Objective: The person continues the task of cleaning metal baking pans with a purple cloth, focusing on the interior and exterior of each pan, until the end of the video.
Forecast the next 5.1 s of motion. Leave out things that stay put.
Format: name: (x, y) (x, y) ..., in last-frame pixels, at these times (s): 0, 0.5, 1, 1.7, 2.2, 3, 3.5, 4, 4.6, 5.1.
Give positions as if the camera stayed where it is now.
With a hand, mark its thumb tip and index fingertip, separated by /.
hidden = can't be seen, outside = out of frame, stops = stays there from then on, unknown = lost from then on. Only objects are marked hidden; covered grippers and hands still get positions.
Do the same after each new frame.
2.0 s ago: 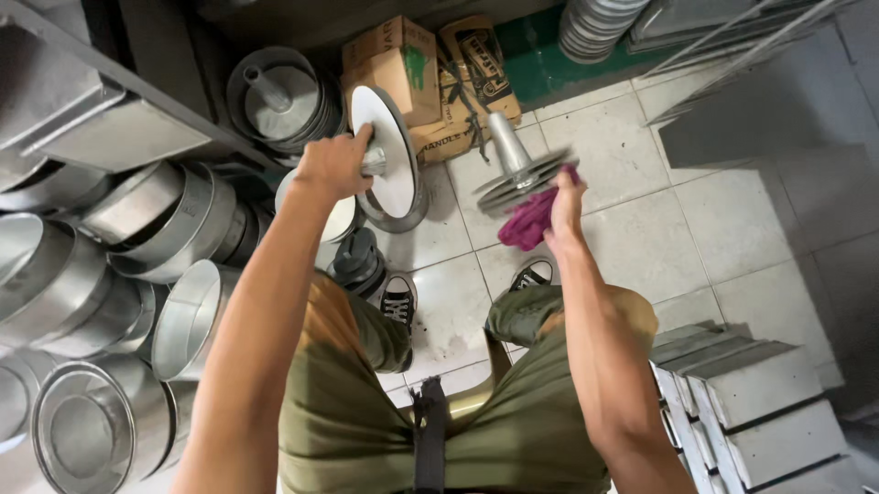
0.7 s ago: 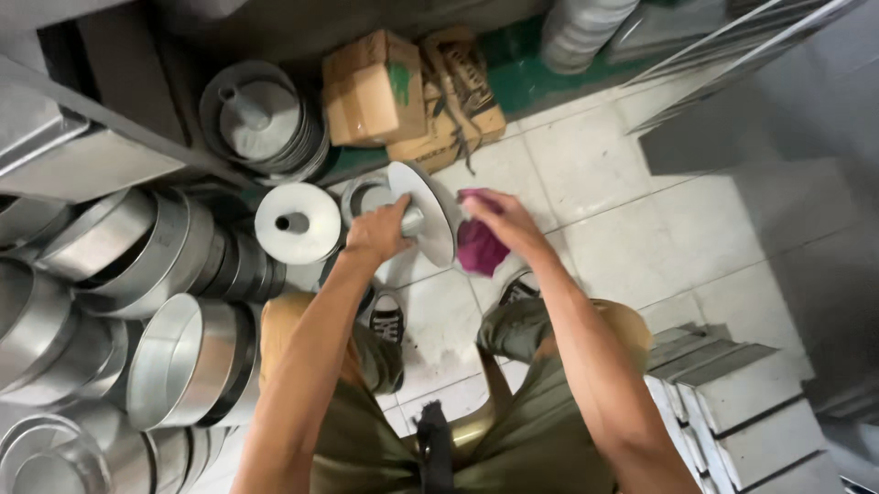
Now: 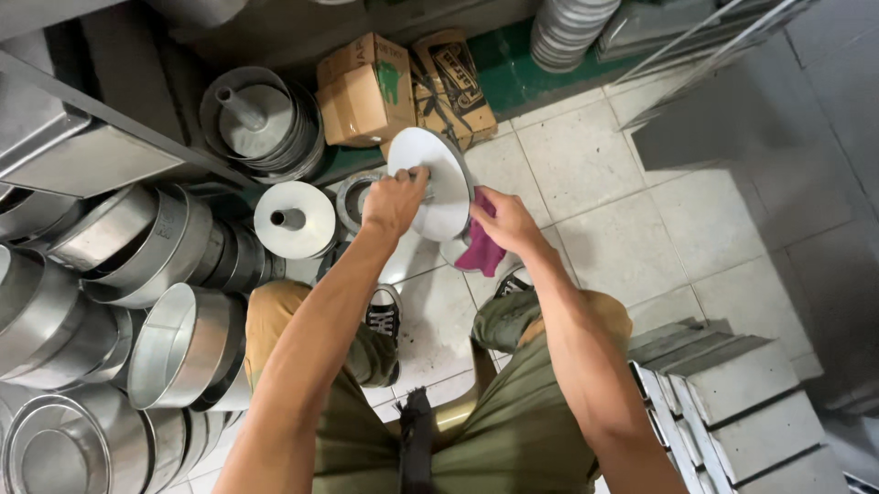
purple cloth: (481, 247) (484, 239) (488, 236) (474, 255) (482, 260) (499, 244) (488, 247) (486, 241) (482, 261) (475, 249)
nested metal tube pan inserts: (429, 184) (438, 187) (417, 185) (454, 192) (454, 196) (440, 193) (440, 185) (410, 178) (452, 193) (414, 200)
left hand: (412, 190)/(413, 174) (424, 195)/(418, 187) (405, 190)/(405, 174) (429, 185)/(441, 179) (428, 191)/(435, 182) (450, 236)/(429, 205) (446, 229)/(419, 202) (392, 207)/(388, 171) (414, 224)/(417, 183) (408, 235)/(399, 192)
right hand: (464, 211)/(469, 203) (484, 208)/(488, 206) (488, 180)/(463, 187) (484, 194)/(485, 169) (473, 217)/(484, 173) (465, 220)/(462, 181) (461, 230)/(451, 185) (483, 191)/(465, 173) (482, 197)/(478, 161) (470, 192)/(452, 172)

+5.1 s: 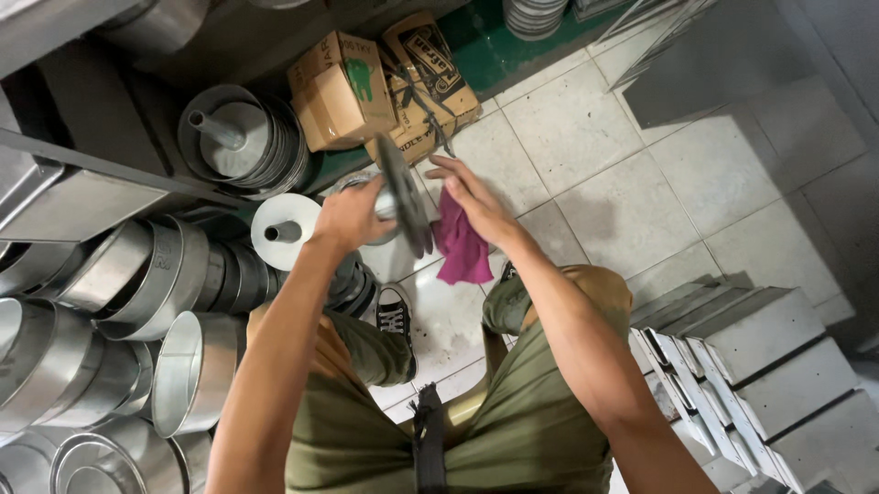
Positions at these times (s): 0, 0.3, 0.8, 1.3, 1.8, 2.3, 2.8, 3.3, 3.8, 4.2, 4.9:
purple cloth: (461, 243) (457, 209) (442, 207) (438, 222) (433, 221) (438, 242) (445, 248) (445, 248) (487, 203) (495, 193) (479, 206)
nested metal tube pan inserts: (400, 198) (385, 198) (395, 208) (384, 216) (390, 213) (388, 183) (405, 177) (403, 183) (419, 185) (424, 182) (419, 152)
left hand: (399, 235)/(384, 192) (366, 223)/(358, 219) (371, 222)/(367, 214) (367, 221)/(367, 211) (363, 227)/(370, 216) (363, 197)/(361, 178) (363, 181)/(367, 169) (368, 192)/(376, 170) (428, 194)/(410, 219) (422, 194)/(419, 208) (391, 183)/(378, 161)
right hand: (447, 186)/(429, 166) (438, 181)/(441, 168) (414, 210)/(434, 173) (393, 223)/(428, 176) (397, 223)/(428, 180) (407, 187)/(396, 189) (403, 193)/(398, 176) (416, 186)/(414, 194) (427, 200)/(439, 194) (450, 205)/(459, 191) (461, 165)/(469, 169)

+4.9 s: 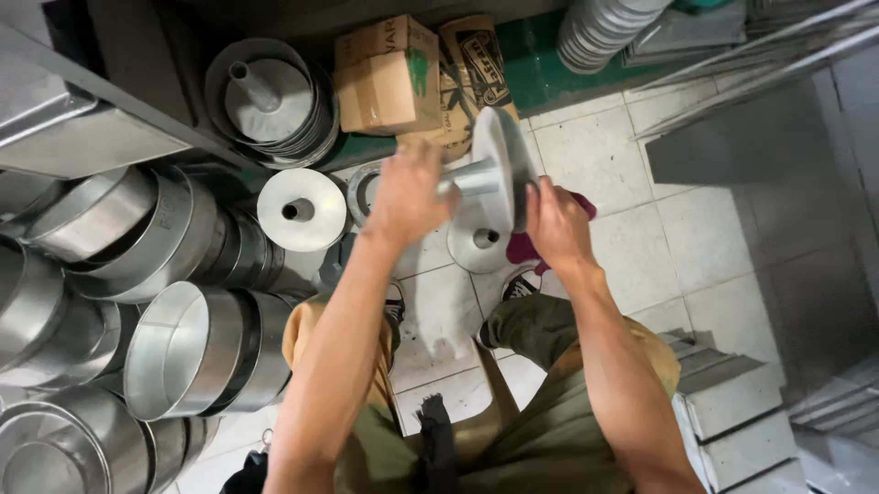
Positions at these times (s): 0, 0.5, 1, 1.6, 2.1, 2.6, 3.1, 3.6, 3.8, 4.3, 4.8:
purple cloth: (536, 240) (530, 234) (523, 247) (510, 260) (508, 259) (510, 268) (508, 266) (533, 236) (594, 145) (499, 162) (514, 216)
nested metal tube pan inserts: (492, 173) (527, 145) (507, 163) (495, 172) (491, 169) (497, 181) (497, 180) (470, 147) (476, 174) (444, 185) (466, 169)
left hand: (458, 198)/(449, 172) (481, 179)/(461, 160) (472, 156)/(445, 141) (476, 159)/(456, 158) (476, 169)/(457, 172) (464, 168)/(447, 169) (469, 159)/(451, 155) (460, 122)/(422, 109) (474, 152)/(447, 138) (484, 178)/(453, 142) (500, 201)/(494, 178)
right hand: (529, 196)/(533, 200) (582, 175)/(573, 176) (549, 189)/(549, 197) (527, 222)/(527, 218) (525, 220)/(518, 222) (524, 233)/(517, 235) (523, 225)/(517, 224) (554, 180)/(539, 161) (642, 166)/(672, 139) (486, 216)/(491, 184) (502, 209)/(514, 173)

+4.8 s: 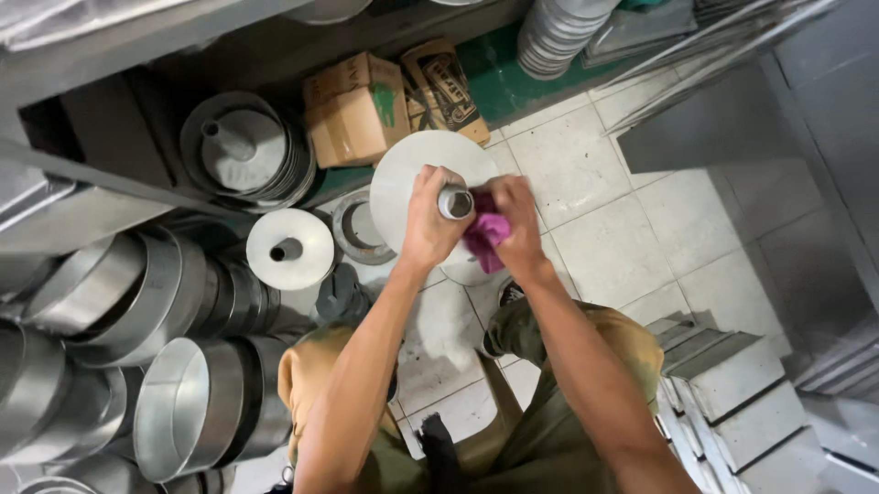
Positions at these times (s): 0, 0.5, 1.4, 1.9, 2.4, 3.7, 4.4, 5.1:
purple cloth: (486, 233) (460, 173) (472, 174) (488, 183) (520, 203) (422, 172) (477, 162) (465, 181)
nested metal tube pan inserts: (434, 195) (433, 219) (425, 207) (435, 186) (469, 159) (443, 184) (453, 207) (429, 188)
left hand: (472, 220)/(461, 199) (483, 225)/(469, 204) (472, 214)/(459, 192) (468, 204)/(456, 185) (376, 147)/(426, 152) (407, 181)/(433, 168) (403, 156)/(433, 175) (379, 147)/(399, 168)
right hand: (473, 229)/(481, 192) (468, 215)/(459, 191) (463, 223)/(462, 203) (467, 225)/(478, 170) (516, 171)/(530, 152) (416, 219)/(402, 192) (490, 199)/(482, 170) (481, 224)/(470, 207)

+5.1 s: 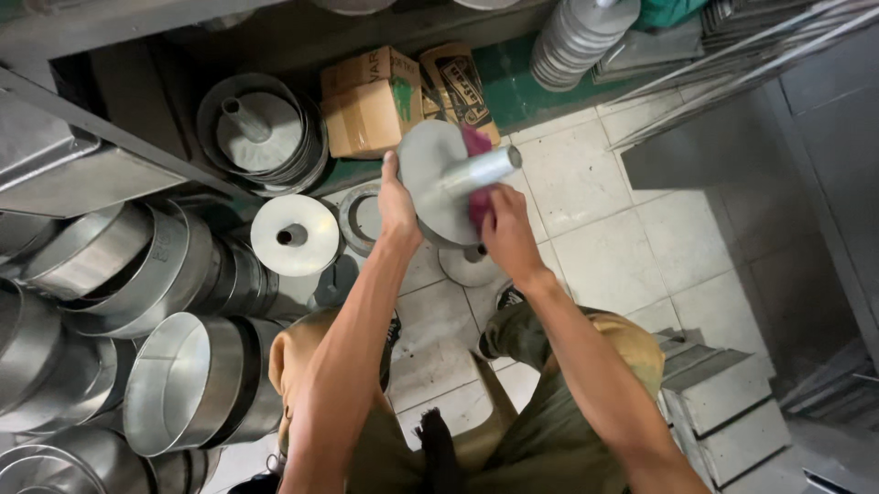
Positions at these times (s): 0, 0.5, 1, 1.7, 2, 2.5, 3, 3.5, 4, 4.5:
purple cloth: (479, 178) (454, 200) (488, 146) (478, 174) (485, 175) (478, 179) (487, 204) (481, 209) (466, 221) (483, 218)
nested metal tube pan inserts: (446, 181) (460, 170) (471, 184) (446, 160) (440, 164) (425, 176) (432, 157) (425, 166) (434, 175) (436, 168)
left hand: (406, 134)/(418, 159) (427, 150)/(439, 175) (472, 210)/(467, 196) (403, 157)/(407, 167) (418, 164)/(415, 168) (406, 182)/(410, 195) (392, 170)/(406, 158) (367, 178)/(385, 171) (388, 187)/(403, 179) (367, 160)/(395, 154)
right hand: (492, 221)/(482, 205) (453, 228)/(441, 187) (476, 176)/(472, 160) (503, 205)/(481, 189) (499, 215)/(478, 196) (486, 225)/(465, 198) (470, 256)/(457, 223) (467, 245)/(445, 220) (481, 250)/(449, 226) (503, 222)/(497, 191)

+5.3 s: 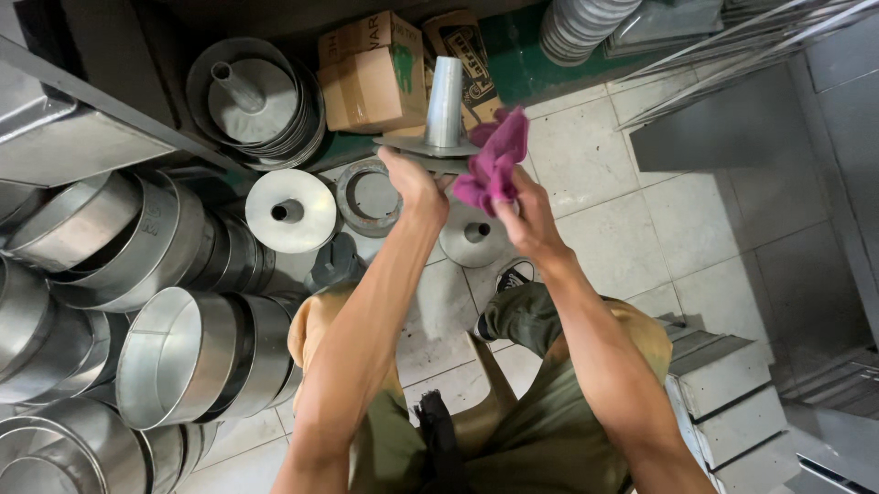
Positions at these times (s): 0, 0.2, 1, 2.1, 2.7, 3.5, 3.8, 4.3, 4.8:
purple cloth: (493, 161) (491, 172) (473, 183) (483, 173) (470, 198) (463, 180) (469, 204) (470, 177) (477, 182)
nested metal tube pan inserts: (439, 144) (442, 154) (443, 143) (460, 140) (463, 149) (457, 147) (461, 149) (452, 144) (459, 140)
left hand: (382, 144)/(391, 154) (388, 140)/(404, 158) (422, 126)/(437, 140) (458, 114)/(437, 113) (404, 117)/(432, 126) (415, 108)/(438, 129) (399, 113)/(425, 125) (428, 107)/(436, 125) (416, 91)/(437, 106)
right hand: (484, 199)/(482, 207) (472, 235)/(470, 212) (453, 227)/(453, 180) (457, 220)/(452, 187) (455, 224)/(458, 209) (452, 228)/(454, 216) (471, 228)/(472, 223) (443, 224)/(439, 194) (471, 235)/(463, 223)

